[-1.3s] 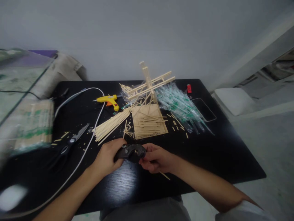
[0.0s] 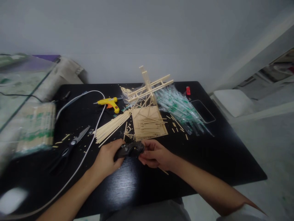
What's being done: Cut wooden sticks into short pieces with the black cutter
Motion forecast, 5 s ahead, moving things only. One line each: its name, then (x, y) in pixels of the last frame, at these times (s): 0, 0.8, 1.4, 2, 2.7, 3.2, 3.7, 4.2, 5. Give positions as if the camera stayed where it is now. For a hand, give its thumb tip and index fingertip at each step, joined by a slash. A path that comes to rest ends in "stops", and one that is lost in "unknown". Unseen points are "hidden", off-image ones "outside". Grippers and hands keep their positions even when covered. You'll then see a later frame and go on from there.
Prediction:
black cutter: (129, 150) (129, 148) (129, 148) (129, 148) (123, 143) (112, 131) (113, 132) (113, 133) (110, 134)
long wooden stick: (155, 164) (153, 163) (151, 160) (151, 160) (151, 159) (151, 159) (150, 159) (151, 160) (155, 161)
left hand: (120, 154)/(125, 150) (121, 153)/(123, 153) (120, 152)/(126, 148) (121, 152)/(127, 148) (124, 145)/(121, 150) (122, 136)/(123, 144) (123, 137)/(121, 151) (122, 135)/(119, 149) (118, 132)/(121, 145)
right hand: (141, 153)/(144, 154) (141, 151)/(140, 155) (141, 150)/(140, 156) (142, 149)/(140, 157) (140, 145)/(139, 154) (138, 145)/(137, 152) (137, 145)/(137, 151) (138, 144)/(137, 151) (140, 141)/(138, 148)

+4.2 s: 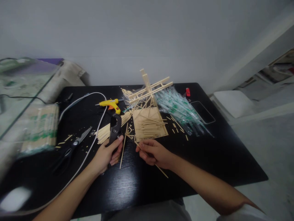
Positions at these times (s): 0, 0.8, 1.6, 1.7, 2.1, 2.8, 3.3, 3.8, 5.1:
black cutter: (114, 133) (112, 134) (114, 136) (114, 137) (115, 139) (116, 137) (108, 136) (110, 140) (93, 129)
long wooden stick: (152, 160) (156, 161) (152, 164) (152, 165) (151, 169) (151, 172) (151, 181) (150, 179) (132, 144)
left hand: (124, 135)/(120, 149) (120, 132)/(122, 145) (124, 136)/(125, 146) (124, 137)/(126, 146) (126, 140)/(129, 149) (121, 141)/(129, 140) (127, 148)/(126, 140) (129, 150)/(127, 141) (114, 134)/(113, 134)
right hand: (139, 144)/(138, 151) (141, 141)/(139, 148) (135, 150)/(133, 157) (134, 151)/(132, 157) (132, 165)/(130, 168) (132, 170)/(128, 168) (136, 190)/(120, 162) (136, 171)/(119, 159) (150, 132)/(149, 130)

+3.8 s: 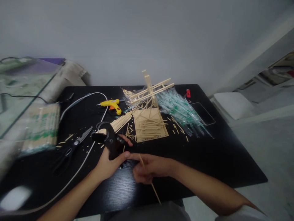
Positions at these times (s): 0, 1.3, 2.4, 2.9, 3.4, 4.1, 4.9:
black cutter: (111, 140) (94, 129) (104, 131) (107, 130) (137, 130) (139, 132) (145, 138)
long wooden stick: (150, 179) (133, 144) (132, 151) (134, 151) (143, 146) stops
left hand: (129, 150)/(127, 142) (115, 134)/(114, 134) (121, 137)/(118, 139) (123, 136)/(121, 139) (143, 138)/(141, 138) (145, 141)/(141, 139) (148, 147)/(146, 144)
right hand: (137, 172)/(120, 159) (151, 132)/(150, 131) (155, 134)/(150, 135) (149, 143)/(146, 146) (142, 149)/(142, 148) (141, 150)/(142, 148) (142, 151)/(141, 142)

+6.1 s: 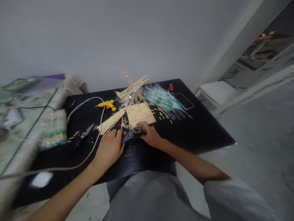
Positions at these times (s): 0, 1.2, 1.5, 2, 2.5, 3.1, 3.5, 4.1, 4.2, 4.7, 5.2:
black cutter: (129, 135) (129, 136) (129, 137) (129, 135) (119, 133) (125, 136) (126, 133) (126, 138) (127, 137) (129, 140) (122, 132)
long wooden stick: (131, 126) (130, 125) (130, 126) (130, 125) (129, 130) (127, 127) (128, 124) (126, 128) (127, 128) (137, 141) (140, 140)
left hand: (122, 141)/(121, 134) (125, 142)/(121, 140) (123, 143)/(121, 141) (118, 142)/(120, 140) (119, 138)/(114, 133) (123, 137)/(119, 145) (125, 135)/(121, 142) (125, 140)/(125, 144) (125, 139)/(123, 145) (128, 140)/(121, 149) (122, 134)/(116, 143)
right hand: (137, 135)/(136, 126) (136, 136)/(136, 127) (136, 136)/(136, 127) (136, 137)/(136, 127) (140, 137)/(141, 134) (134, 138)/(133, 139) (134, 134)/(135, 138) (135, 139)/(136, 146) (135, 139)/(136, 145) (136, 146)/(129, 132) (138, 142)/(132, 128)

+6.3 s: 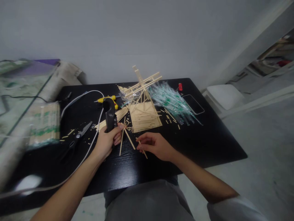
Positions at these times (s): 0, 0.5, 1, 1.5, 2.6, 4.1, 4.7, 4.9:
black cutter: (110, 117) (108, 119) (125, 130) (129, 129) (131, 130) (106, 122) (120, 131) (124, 133)
long wooden stick: (130, 139) (131, 136) (138, 132) (145, 137) (147, 138) (127, 129) (133, 139) (134, 141)
short wooden stick: (143, 149) (143, 139) (143, 139) (143, 139) (143, 139) (143, 139) (136, 135) (135, 140)
left hand: (125, 125)/(123, 128) (124, 126)/(122, 128) (132, 135)/(131, 139) (123, 134)/(124, 126) (125, 135)/(123, 135) (121, 127)/(120, 127) (128, 133)/(126, 135) (130, 135)/(129, 135)
right hand: (137, 148)/(137, 142) (134, 148)/(135, 140) (140, 121)/(140, 125) (138, 127)/(140, 135) (138, 128)/(141, 136) (136, 130)/(140, 136) (134, 139)/(133, 136) (132, 142)/(132, 140)

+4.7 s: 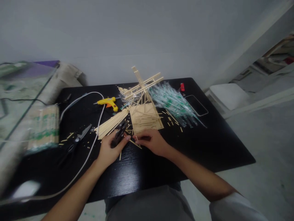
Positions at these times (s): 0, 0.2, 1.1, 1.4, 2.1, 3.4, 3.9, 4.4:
black cutter: (119, 134) (124, 137) (126, 148) (127, 148) (121, 151) (124, 151) (127, 132) (126, 124)
long wooden stick: (134, 143) (135, 145) hidden hidden hidden hidden (144, 144) (144, 144)
left hand: (128, 137)/(126, 138) (130, 139)/(130, 139) (132, 151)/(131, 147) (133, 152)/(132, 148) (111, 157)/(112, 147) (109, 159)/(113, 156) (128, 137)/(122, 132) (126, 129)/(125, 129)
right hand: (134, 143)/(133, 140) (132, 146)/(133, 144) (133, 153)/(131, 144) (132, 153)/(132, 144) (134, 152)/(132, 141) (134, 153)/(132, 141) (150, 140)/(149, 139) (148, 131)/(147, 131)

